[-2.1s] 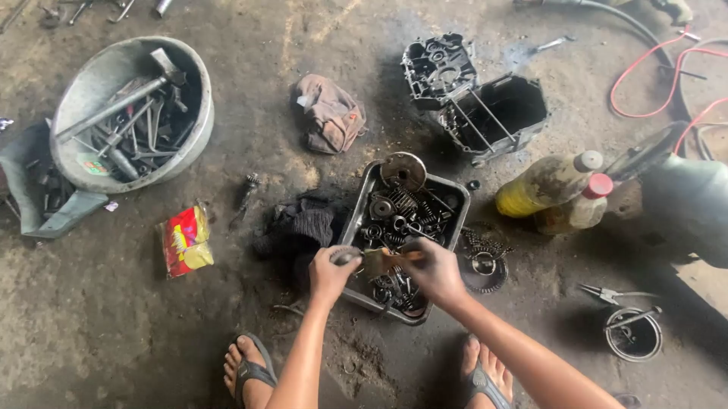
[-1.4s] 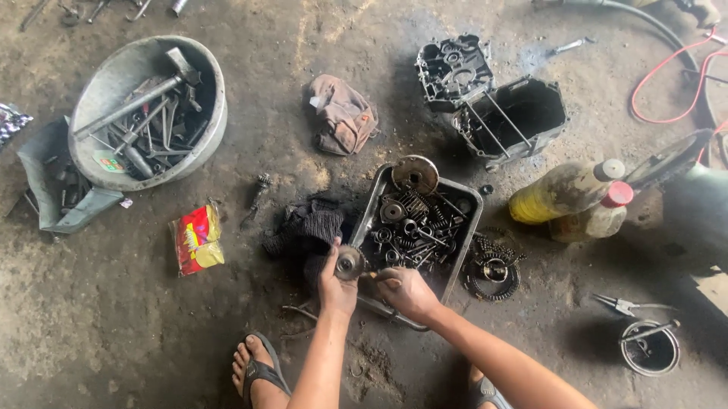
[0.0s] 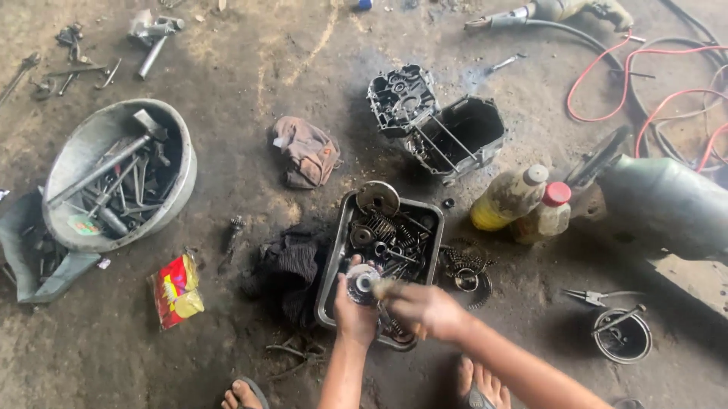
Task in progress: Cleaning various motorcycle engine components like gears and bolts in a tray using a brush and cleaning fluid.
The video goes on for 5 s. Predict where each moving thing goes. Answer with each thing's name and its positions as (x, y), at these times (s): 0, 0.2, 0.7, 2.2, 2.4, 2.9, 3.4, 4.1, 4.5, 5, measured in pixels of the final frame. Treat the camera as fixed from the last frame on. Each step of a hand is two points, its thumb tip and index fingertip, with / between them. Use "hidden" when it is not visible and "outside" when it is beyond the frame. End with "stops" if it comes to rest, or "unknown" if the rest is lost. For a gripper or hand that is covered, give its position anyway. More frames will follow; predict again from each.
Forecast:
wooden-handled paintbrush: (398, 301) (409, 287) (391, 301) (395, 299) (381, 285) (366, 300) (360, 304) (382, 290) (368, 302) (365, 310)
round steel gear with hub: (363, 284) (360, 285) (372, 290) (348, 290) (327, 290) (327, 297) (347, 295) (354, 293) stops
left hand: (342, 275)/(358, 257) (338, 272)/(357, 257) (359, 275)/(384, 271) (327, 280)/(348, 261) (309, 285)/(326, 260) (304, 286)/(319, 278) (324, 284)/(345, 266) (335, 282)/(366, 270) (331, 282)/(355, 266) (324, 285)/(357, 272)
right hand: (398, 314)/(391, 310) (400, 285)/(391, 278) (388, 312)/(374, 300) (395, 309)/(386, 295) (370, 285)/(365, 296) (369, 311)/(362, 301) (365, 319)/(376, 321) (381, 296)/(382, 293) (378, 326)/(372, 313) (373, 325)/(363, 315)

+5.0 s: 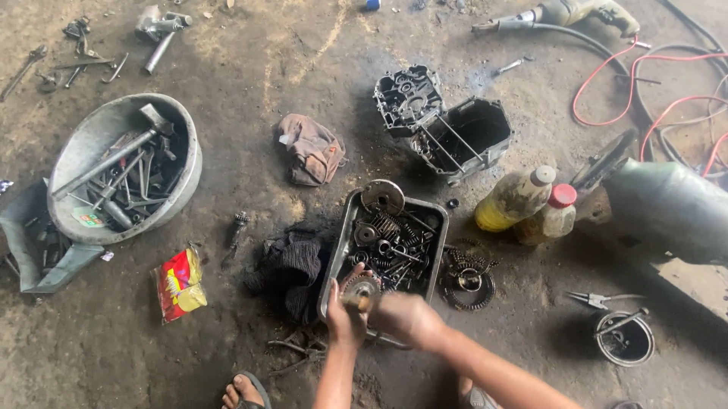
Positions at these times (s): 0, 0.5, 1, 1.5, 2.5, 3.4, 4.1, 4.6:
wooden-handled paintbrush: (370, 306) (377, 316) (372, 298) (350, 297) (346, 309) (335, 303) (338, 318) (344, 308)
round steel gear with hub: (361, 292) (350, 287) (322, 281) (313, 305) (336, 305) (311, 305) (321, 293) (322, 297)
left hand: (329, 280)/(362, 268) (324, 278)/(347, 260) (303, 272)/(319, 252) (296, 288)/(313, 275) (324, 292)/(345, 273) (293, 291)/(301, 280) (294, 286)/(314, 260) (298, 289)/(319, 266)
right hand: (378, 320)/(367, 310) (385, 330)/(376, 320) (381, 316)/(375, 304) (352, 306)/(349, 307) (355, 325)/(357, 320) (341, 319)/(334, 310) (345, 337)/(337, 326) (348, 324)/(342, 315)

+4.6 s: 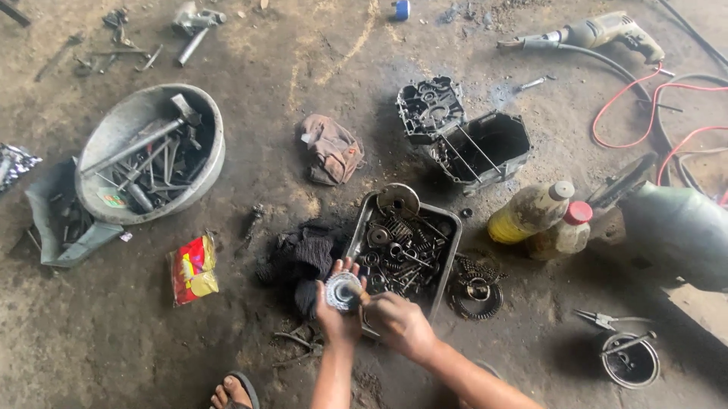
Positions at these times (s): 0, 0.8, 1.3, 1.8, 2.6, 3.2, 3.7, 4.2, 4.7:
wooden-handled paintbrush: (369, 302) (437, 271) (431, 301) (434, 294) (425, 269) stops
round steel gear with hub: (344, 291) (341, 287) (356, 287) stops
small metal lever arm: hidden hidden hidden hidden hidden (383, 279) (417, 300) (373, 323) (383, 316)
left hand: (319, 282)/(340, 261) (349, 273)/(348, 277) (352, 280)/(348, 273) (382, 312)/(373, 296) (366, 295)/(368, 272) (385, 289)/(380, 268) (417, 306)/(414, 283) (379, 328)/(373, 320) (389, 330)/(386, 313)
right hand: (370, 319)/(366, 309) (433, 277)/(432, 267) (426, 302)/(426, 296) (432, 301)/(431, 297) (423, 313)/(424, 304) (412, 312)/(413, 281) (428, 308)/(425, 305) (484, 308)/(489, 297) (456, 313)/(456, 305)

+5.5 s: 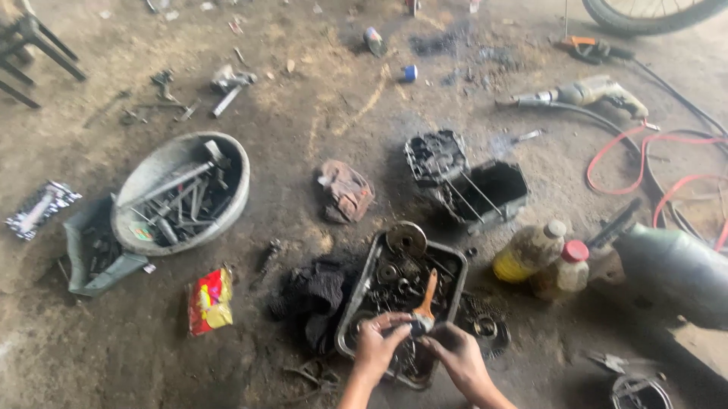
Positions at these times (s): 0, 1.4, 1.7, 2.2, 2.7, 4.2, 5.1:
wooden-handled paintbrush: (425, 304) (425, 304) (425, 304) (421, 311) (427, 333) (377, 337) (382, 340)
small metal lever arm: (414, 327) (397, 325) (345, 331) (381, 315) (372, 315) (363, 323) (372, 327)
left hand: (407, 332)/(411, 320) (387, 327)/(381, 311) (349, 334)/(348, 321) (389, 320)/(377, 307) (383, 320)/(377, 302) (360, 315)/(371, 301) (364, 316)/(373, 300)
right hand: (424, 342)/(425, 342) (416, 331)/(410, 325) (439, 306)/(447, 289) (411, 295)/(418, 292) (434, 334)/(439, 325) (374, 354)/(370, 335) (384, 369)/(372, 343)

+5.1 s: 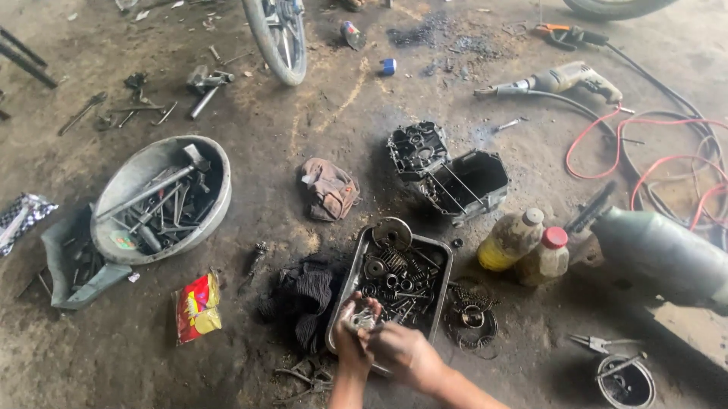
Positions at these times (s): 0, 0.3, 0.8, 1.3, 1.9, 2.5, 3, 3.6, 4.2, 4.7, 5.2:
wooden-handled paintbrush: (371, 331) (371, 336) (386, 325) (370, 333) (370, 334) (369, 335) (368, 336) (355, 336) (373, 338) (399, 309) (377, 314)
small metal lever arm: (362, 319) (361, 321) (360, 321) (355, 320) (354, 319) (346, 323) (345, 323) (344, 323) (333, 315) (336, 325) (360, 335)
left hand: (354, 308)/(362, 293) (351, 306)/(357, 295) (345, 306)/(348, 296) (341, 307)/(344, 294) (342, 303)/(348, 296) (330, 303)/(337, 292) (336, 308)/(341, 295) (331, 307)/(336, 295) (316, 305)/(300, 283) (297, 300)/(327, 293) (346, 296)/(359, 301)
right hand: (374, 359)/(361, 334) (374, 359)/(368, 346) (388, 343)/(386, 339) (378, 361)/(371, 349) (373, 363)/(367, 346) (379, 358)/(373, 348) (384, 360)/(370, 347) (364, 360)/(355, 347) (371, 351)/(371, 341) (396, 310)/(394, 303) (370, 317)/(372, 315)

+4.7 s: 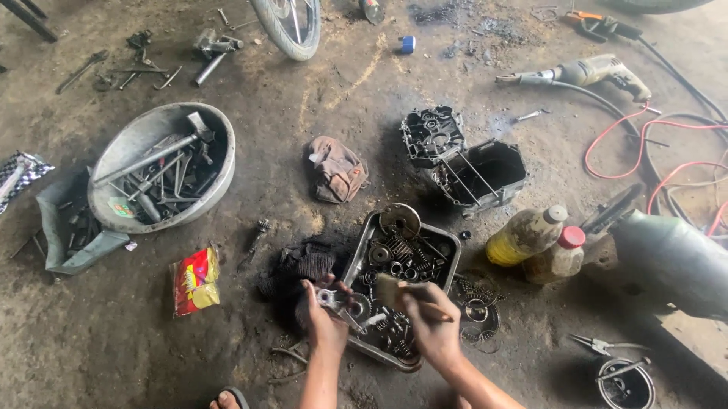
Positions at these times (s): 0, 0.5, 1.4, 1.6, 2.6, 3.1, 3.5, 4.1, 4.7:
wooden-handled paintbrush: (409, 299) (386, 302) (389, 331) (412, 317) (387, 317) (414, 302) (372, 334) (374, 318) (369, 332)
small metal lever arm: (341, 310) (365, 321) (343, 303) (340, 299) (351, 298) (339, 309) (334, 317) (354, 309) (356, 312)
left hand: (303, 282)/(333, 277) (352, 281)/(365, 287) (319, 275)/(328, 277) (319, 269)/(323, 272) (328, 274)/(330, 275) (315, 279)/(318, 280) (303, 281)/(315, 285) (343, 291)/(349, 286) (342, 297)/(338, 281)
right hand: (405, 299)/(403, 292) (377, 305)/(380, 303) (383, 344)/(377, 331) (400, 320)/(403, 317) (388, 332)/(385, 318) (404, 303)/(409, 304) (383, 349)/(373, 338) (377, 341)/(361, 332) (374, 351)/(366, 343)

